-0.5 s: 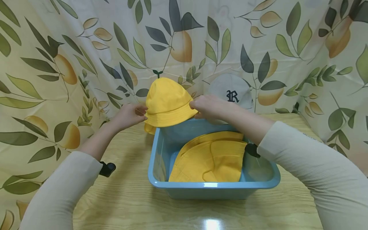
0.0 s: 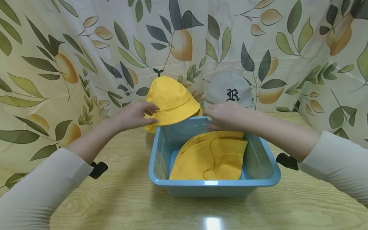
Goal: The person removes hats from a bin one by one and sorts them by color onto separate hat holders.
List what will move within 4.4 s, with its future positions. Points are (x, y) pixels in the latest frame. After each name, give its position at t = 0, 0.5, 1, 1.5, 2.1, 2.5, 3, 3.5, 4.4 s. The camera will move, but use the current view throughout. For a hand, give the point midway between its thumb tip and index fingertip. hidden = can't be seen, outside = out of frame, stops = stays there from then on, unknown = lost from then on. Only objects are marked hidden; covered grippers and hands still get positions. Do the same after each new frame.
yellow bucket hat with green sprout: (209, 160) (209, 160) (209, 160) (209, 160) (209, 160) (215, 163) (212, 161) (213, 155) (221, 144)
left hand: (165, 117) (182, 122) (208, 126) (235, 138) (243, 143) (242, 150) (233, 147) (225, 135) (200, 116)
right hand: (213, 124) (235, 140) (257, 161) (256, 173) (254, 175) (255, 175) (256, 174) (254, 161) (240, 135)

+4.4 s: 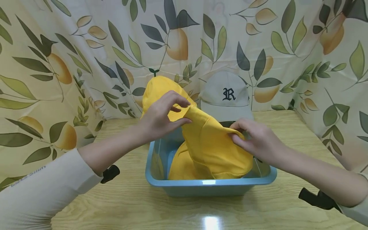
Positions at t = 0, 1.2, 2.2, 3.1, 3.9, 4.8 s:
yellow bucket hat with green sprout: (217, 144) (213, 140) (193, 151) (189, 136) (173, 101) (109, 54)
left hand: (196, 116) (192, 147) (191, 125) (165, 112) (150, 123) (77, 82)
right hand: (236, 134) (213, 118) (204, 123) (224, 107) (216, 66) (178, 59)

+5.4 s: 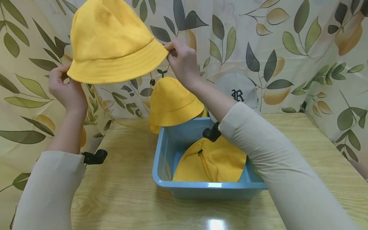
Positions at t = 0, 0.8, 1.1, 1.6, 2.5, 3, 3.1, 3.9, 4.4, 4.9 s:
yellow bucket hat with green sprout: (112, 42) (160, 64) (166, 80) (171, 95) (171, 99) (171, 99) (172, 99) (171, 95) stops
left hand: (84, 65) (136, 82) (143, 95) (152, 112) (155, 116) (159, 116) (160, 114) (188, 110) (214, 116) (237, 132)
right hand: (173, 50) (203, 71) (208, 82) (206, 95) (206, 98) (204, 98) (205, 98) (230, 121) (247, 149) (256, 181)

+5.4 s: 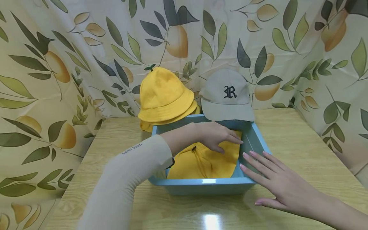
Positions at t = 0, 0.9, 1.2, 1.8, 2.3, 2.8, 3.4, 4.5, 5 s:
yellow bucket hat with green sprout: (206, 160) (207, 158) (203, 157) (198, 151) (202, 142) (208, 124) (209, 118) (226, 119) (217, 100)
left hand: (240, 149) (232, 155) (225, 150) (216, 137) (204, 124) (202, 109) (199, 109) (187, 130) (200, 138)

